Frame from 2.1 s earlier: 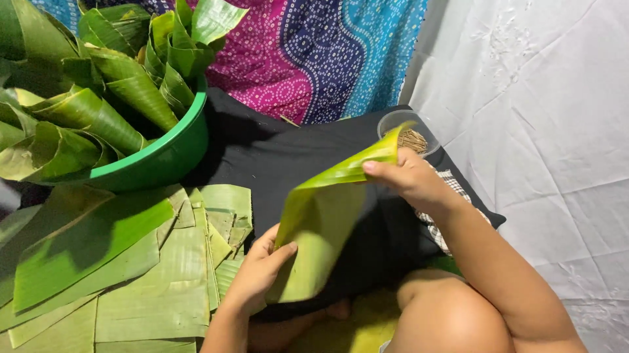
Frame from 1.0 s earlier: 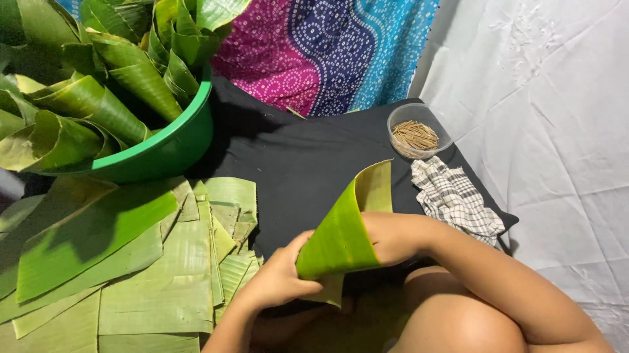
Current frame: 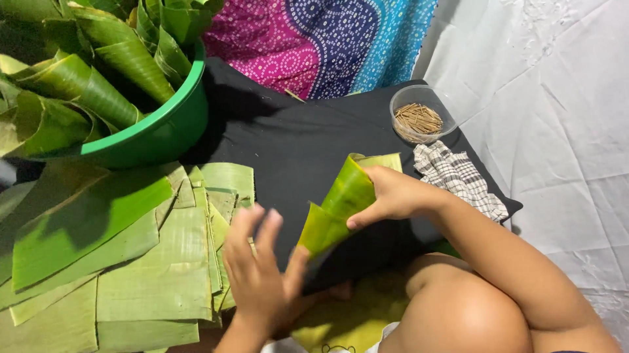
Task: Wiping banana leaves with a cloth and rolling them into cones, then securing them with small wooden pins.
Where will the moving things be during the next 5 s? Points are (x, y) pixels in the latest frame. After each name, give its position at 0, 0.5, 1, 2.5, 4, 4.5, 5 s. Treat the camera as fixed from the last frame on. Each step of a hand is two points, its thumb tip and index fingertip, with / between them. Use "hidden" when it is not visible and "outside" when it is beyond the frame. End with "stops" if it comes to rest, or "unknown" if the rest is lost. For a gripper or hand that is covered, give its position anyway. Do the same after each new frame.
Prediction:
green banana leaf: (339, 206) (356, 213) (347, 108) (343, 118) (341, 113) (345, 112) (347, 109)
left hand: (304, 245)/(273, 214) (334, 260)/(350, 251) (333, 138)/(356, 140) (333, 145)/(351, 141) (336, 143)/(356, 141) (340, 143)/(356, 140) (344, 144)/(356, 138)
right hand: (358, 226)/(349, 202) (374, 242)/(355, 220) (430, 105)/(430, 106) (411, 119)/(411, 113) (364, 138)/(364, 135) (365, 139)/(363, 137) (360, 145)/(361, 144)

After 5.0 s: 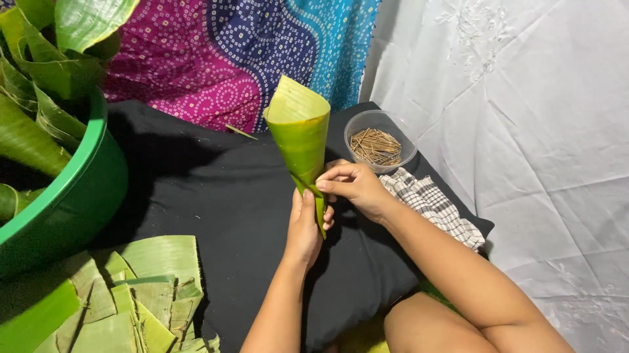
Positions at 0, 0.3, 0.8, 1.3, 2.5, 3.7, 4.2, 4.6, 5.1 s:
green banana leaf: (302, 147) (302, 150) (305, 143) (325, 143) (333, 150) (319, 151) (308, 170) (318, 172) (137, 91)
left hand: (305, 188)/(317, 177) (305, 188)/(319, 180) (324, 190)/(321, 184) (323, 191)/(300, 169) (308, 186)/(344, 195) (222, 196)/(257, 163) (252, 183)/(263, 203) (253, 182)/(244, 198) (101, 141)/(67, 124)
right hand: (323, 184)/(323, 182) (321, 181)/(319, 179) (324, 181)/(326, 152) (324, 181)/(329, 146) (337, 164)/(335, 146) (353, 149)/(359, 140) (341, 184)/(347, 185) (352, 176)/(343, 162) (164, 127)/(148, 54)

